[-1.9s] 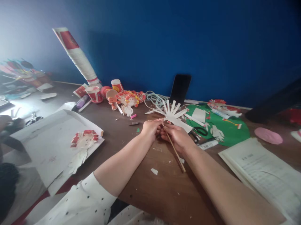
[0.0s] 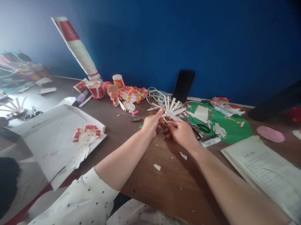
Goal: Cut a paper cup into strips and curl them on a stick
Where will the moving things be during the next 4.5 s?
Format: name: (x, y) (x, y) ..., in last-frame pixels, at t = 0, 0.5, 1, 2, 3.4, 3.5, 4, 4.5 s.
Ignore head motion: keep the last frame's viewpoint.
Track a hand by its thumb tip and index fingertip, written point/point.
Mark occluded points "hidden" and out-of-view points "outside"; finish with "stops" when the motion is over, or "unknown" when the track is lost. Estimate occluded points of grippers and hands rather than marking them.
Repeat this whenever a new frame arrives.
left hand: (165, 109)/(162, 117) (163, 115)/(163, 117) (163, 116)/(163, 118) (163, 115)/(161, 117) (164, 113)/(158, 117) (164, 113)/(158, 118) (164, 115)/(162, 116) (162, 116)/(162, 116)
right hand: (166, 124)/(162, 125) (167, 124)/(163, 127) (166, 124)/(162, 127) (166, 127)/(162, 129) (165, 128)/(162, 133) (166, 128)/(163, 133) (168, 127)/(164, 130) (167, 127)/(163, 130)

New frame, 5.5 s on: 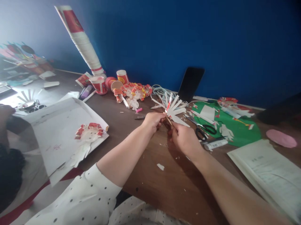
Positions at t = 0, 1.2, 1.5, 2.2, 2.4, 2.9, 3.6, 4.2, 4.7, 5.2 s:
thin wooden stick: (177, 134) (176, 135) (176, 135) (177, 135) (177, 136) (178, 135) (178, 134) (197, 129) (187, 114) (180, 118)
left hand: (167, 113)/(164, 116) (167, 115)/(163, 116) (167, 114)/(164, 117) (167, 115)/(164, 118) (167, 115)/(164, 118) (168, 112)/(166, 115) (168, 112)/(166, 115) (167, 112)/(168, 115) (166, 116)/(168, 121) (167, 118)/(165, 123)
right hand: (173, 128)/(167, 128) (170, 128)/(167, 130) (172, 128)/(168, 130) (173, 129)/(168, 133) (171, 129)/(168, 134) (173, 127)/(169, 133) (173, 127)/(169, 132) (197, 131)/(191, 132) (180, 111)/(178, 114) (170, 110)/(167, 108)

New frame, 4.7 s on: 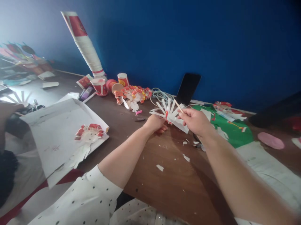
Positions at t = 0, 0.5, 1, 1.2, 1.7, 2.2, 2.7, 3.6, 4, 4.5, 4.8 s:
paper cup cut into a fan of strips: (169, 115) (167, 112) (168, 110) (169, 110) (173, 115) (173, 118) (175, 117) stops
thin wooden stick: (185, 116) (179, 120) (176, 124) (176, 125) (186, 140) (183, 146) (181, 146) (181, 147) stops
left hand: (165, 118)/(168, 123) (166, 120)/(165, 125) (161, 109)/(165, 118) (164, 109)/(166, 118) (167, 118)/(169, 120) (164, 124)/(164, 124) (164, 123)/(164, 123) stops
right hand: (179, 113)/(177, 116) (169, 113)/(167, 110) (167, 117)/(163, 115) (166, 117)/(163, 116) (175, 121)/(170, 121) (170, 128)/(167, 131) (169, 131)/(166, 129) (168, 131)/(165, 122) stops

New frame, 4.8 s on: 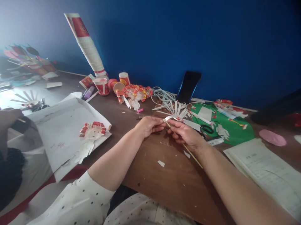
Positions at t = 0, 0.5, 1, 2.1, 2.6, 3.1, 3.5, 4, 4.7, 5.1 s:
thin wooden stick: (183, 144) (184, 144) (182, 144) (179, 144) stops

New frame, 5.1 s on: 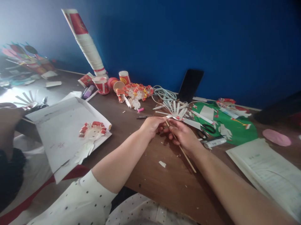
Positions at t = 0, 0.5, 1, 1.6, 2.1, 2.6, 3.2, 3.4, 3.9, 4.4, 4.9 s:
left hand: (169, 117)/(168, 120) (168, 117)/(164, 120) (167, 117)/(164, 120) (165, 117)/(164, 119) (167, 116)/(166, 120) (166, 115)/(162, 120) (166, 115)/(160, 120) (166, 115)/(160, 120) (164, 116)/(163, 120) (163, 119)/(164, 119) (163, 119)/(164, 119)
right hand: (168, 127)/(167, 119) (167, 129)/(167, 124) (169, 129)/(168, 129) (168, 129)/(166, 128) (168, 129)/(166, 129) (167, 129)/(167, 129) (168, 131)/(163, 121) stops

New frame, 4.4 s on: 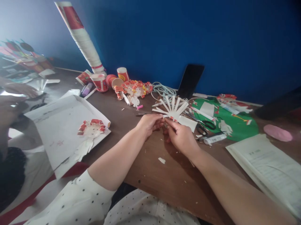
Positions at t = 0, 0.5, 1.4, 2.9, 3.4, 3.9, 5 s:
thin wooden stick: (178, 142) (178, 143) (174, 147) (174, 145) (172, 145) (173, 146) (175, 146)
right hand: (168, 126)/(163, 119) (168, 126)/(163, 119) (167, 128)/(163, 118) (165, 126)/(165, 122) (165, 126)/(165, 125) stops

